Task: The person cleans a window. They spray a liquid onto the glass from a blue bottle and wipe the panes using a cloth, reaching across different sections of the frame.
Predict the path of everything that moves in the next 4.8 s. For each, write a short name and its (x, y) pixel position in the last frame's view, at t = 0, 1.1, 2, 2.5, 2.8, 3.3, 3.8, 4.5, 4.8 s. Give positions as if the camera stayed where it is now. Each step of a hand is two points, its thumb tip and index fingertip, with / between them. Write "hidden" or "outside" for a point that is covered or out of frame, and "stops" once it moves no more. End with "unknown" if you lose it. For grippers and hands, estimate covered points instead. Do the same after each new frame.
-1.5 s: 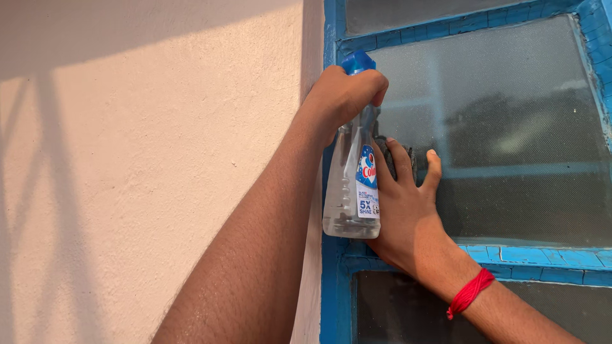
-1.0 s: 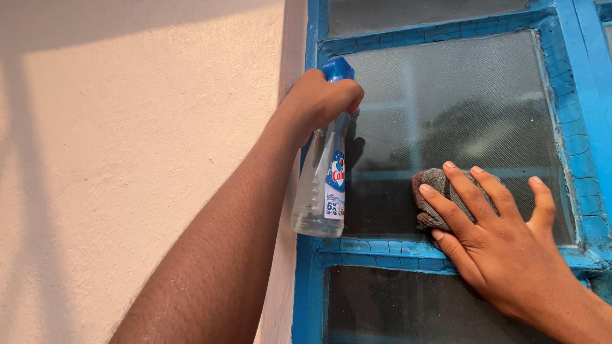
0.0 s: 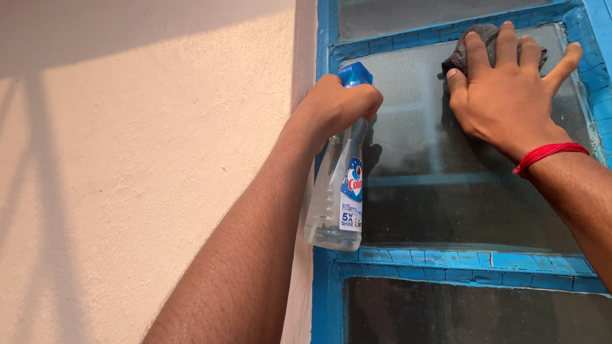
dark grey cloth: (490, 54) (538, 36) (390, 132) (423, 197) (569, 186) (477, 212) (442, 248) (398, 252) (458, 261)
left hand: (369, 114)/(351, 107) (370, 114)/(360, 108) (372, 114)/(367, 114) (371, 118)/(362, 115) (369, 119)/(359, 114) (368, 121)/(350, 110) (371, 117)/(355, 104) (369, 121)/(350, 103) (372, 120)/(357, 108)
right hand: (459, 75)/(477, 36) (515, 59)/(528, 20) (334, 179)/(344, 132) (401, 234)/(396, 187) (544, 227)/(537, 170) (455, 259)/(437, 206) (436, 296)/(412, 248) (371, 288)/(368, 248) (440, 298)/(431, 252)

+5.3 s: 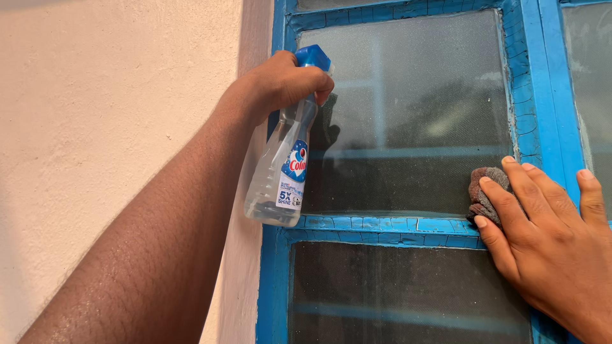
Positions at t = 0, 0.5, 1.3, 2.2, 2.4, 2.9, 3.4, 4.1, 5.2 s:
clear spray bottle with blue nozzle: (287, 143) (289, 147) (292, 147) (297, 146) (296, 144) (296, 146) (295, 148) (296, 150) (305, 144)
dark grey cloth: (495, 197) (466, 117) (412, 91) (355, 120) (341, 165) (347, 158) (387, 120) (386, 150) (358, 72)
left hand: (320, 100)/(307, 83) (320, 104)/(302, 83) (321, 106)/(296, 77) (322, 96)/(317, 91) (327, 92)/(312, 80) (324, 97)/(320, 92) (326, 95)/(309, 81) (325, 98)/(303, 77) (327, 86)/(317, 81)
right hand: (488, 226)/(496, 186) (452, 140)/(460, 97) (397, 104)/(411, 69) (312, 155)/(316, 119) (304, 219)/(297, 183) (320, 197)/(312, 161) (379, 150)/(370, 110) (367, 191)/(360, 146) (319, 124)/(320, 95)

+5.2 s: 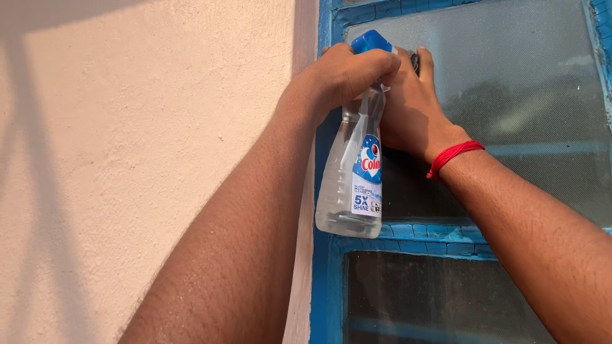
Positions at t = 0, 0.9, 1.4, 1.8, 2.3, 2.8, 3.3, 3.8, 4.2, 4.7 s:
clear spray bottle with blue nozzle: (356, 141) (352, 143) (363, 130) (363, 129) (355, 128) (348, 134) (348, 135) (348, 138) stops
dark grey cloth: (411, 63) (536, 11) (412, 19) (400, 95) (395, 172) (478, 219) (462, 212) (538, 107) (478, 175) (472, 166)
left hand: (384, 77)/(367, 74) (388, 79)/(371, 72) (382, 60)/(380, 66) (381, 58)/(383, 66) (381, 63)/(376, 69) (379, 73)/(368, 73) (378, 77)/(364, 71) (381, 78)/(360, 63) (382, 80)/(366, 69) (385, 80)/(368, 70)
right hand: (366, 121)/(367, 90) (535, 5)/outside (388, 57)/(404, 27) (347, 145)/(352, 108) (357, 232)/(348, 207) (484, 262)/(447, 215) (466, 258)/(431, 207) (521, 129)/(532, 75) (475, 217)/(456, 161) (460, 208)/(444, 148)

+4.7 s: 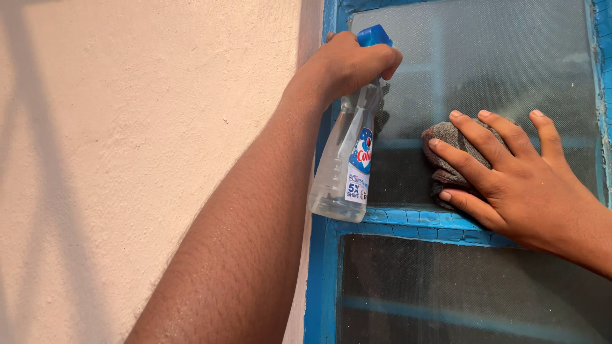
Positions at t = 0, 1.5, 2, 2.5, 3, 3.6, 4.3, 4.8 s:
dark grey cloth: (463, 162) (504, 86) (505, 90) (482, 85) (394, 147) (497, 168) (483, 86) (468, 73)
right hand: (449, 201)/(438, 144) (472, 117)/(488, 65) (481, 123)/(493, 83) (465, 114)/(483, 72) (365, 188)/(362, 150) (496, 210)/(478, 160) (461, 115)/(473, 71) (452, 95)/(462, 55)

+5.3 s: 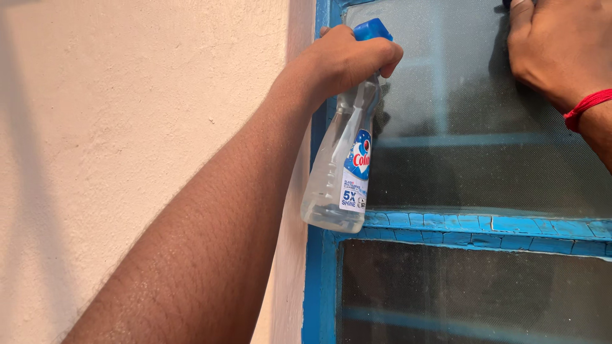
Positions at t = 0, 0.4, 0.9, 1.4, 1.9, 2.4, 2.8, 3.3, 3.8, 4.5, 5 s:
clear spray bottle with blue nozzle: (347, 133) (348, 127) (346, 119) (342, 122) (347, 118) (347, 130) (340, 132) (300, 140) (453, 163) outside outside
dark grey cloth: (510, 4) (435, 7) (408, 15) (559, 14) (398, 144) (581, 137) (600, 107) outside outside outside outside
left hand: (384, 71)/(360, 53) (386, 64)/(374, 58) (380, 50)/(368, 47) (380, 57)/(369, 53) (379, 54)/(372, 58) (379, 65)/(353, 45) (377, 66)/(353, 52) (353, 73)/(331, 74) (538, 75)/(518, 85) outside outside
right hand: (522, 8)/(531, 26) (448, 16)/(456, 6) (353, 66)/(362, 7) (539, 45)/(562, 2) (342, 187)/(350, 137) (540, 175)/(560, 119) (568, 145)/(579, 91) outside outside outside outside

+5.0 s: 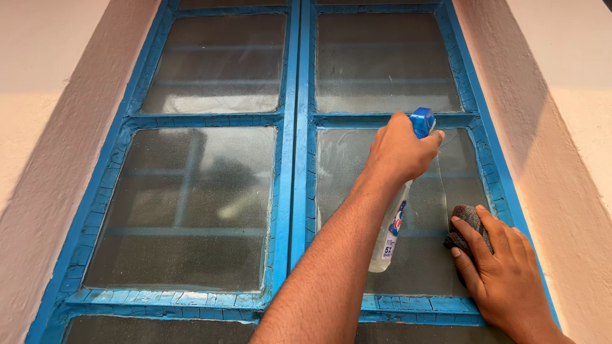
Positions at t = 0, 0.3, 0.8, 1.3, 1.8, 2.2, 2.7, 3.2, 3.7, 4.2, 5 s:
clear spray bottle with blue nozzle: (398, 196) (395, 197) (289, 203) (275, 214) (280, 215) (279, 216) (275, 221) (276, 220) (276, 216) (343, 242) (436, 233)
dark grey cloth: (467, 231) (465, 230) (428, 163) (423, 169) (323, 138) (332, 188) (402, 131) (370, 138) (403, 215) (414, 264) (437, 287)
left hand: (440, 136)/(407, 129) (436, 142)/(408, 136) (319, 144)/(320, 150) (299, 154)/(303, 163) (301, 150)/(301, 158) (304, 151)/(304, 160) (304, 159)/(298, 167) (304, 156)/(300, 166) (309, 153)/(303, 161) (395, 181)/(377, 194) (483, 176)/(457, 187)
right hand: (455, 254)/(456, 221) (455, 253)/(459, 219) (413, 167)/(434, 147) (411, 184)/(423, 155) (313, 158)/(316, 131) (332, 214)/(322, 184) (396, 146)/(401, 120) (360, 152)/(369, 126) (399, 244)/(396, 205) (410, 292)/(407, 251) (412, 312)/(412, 289)

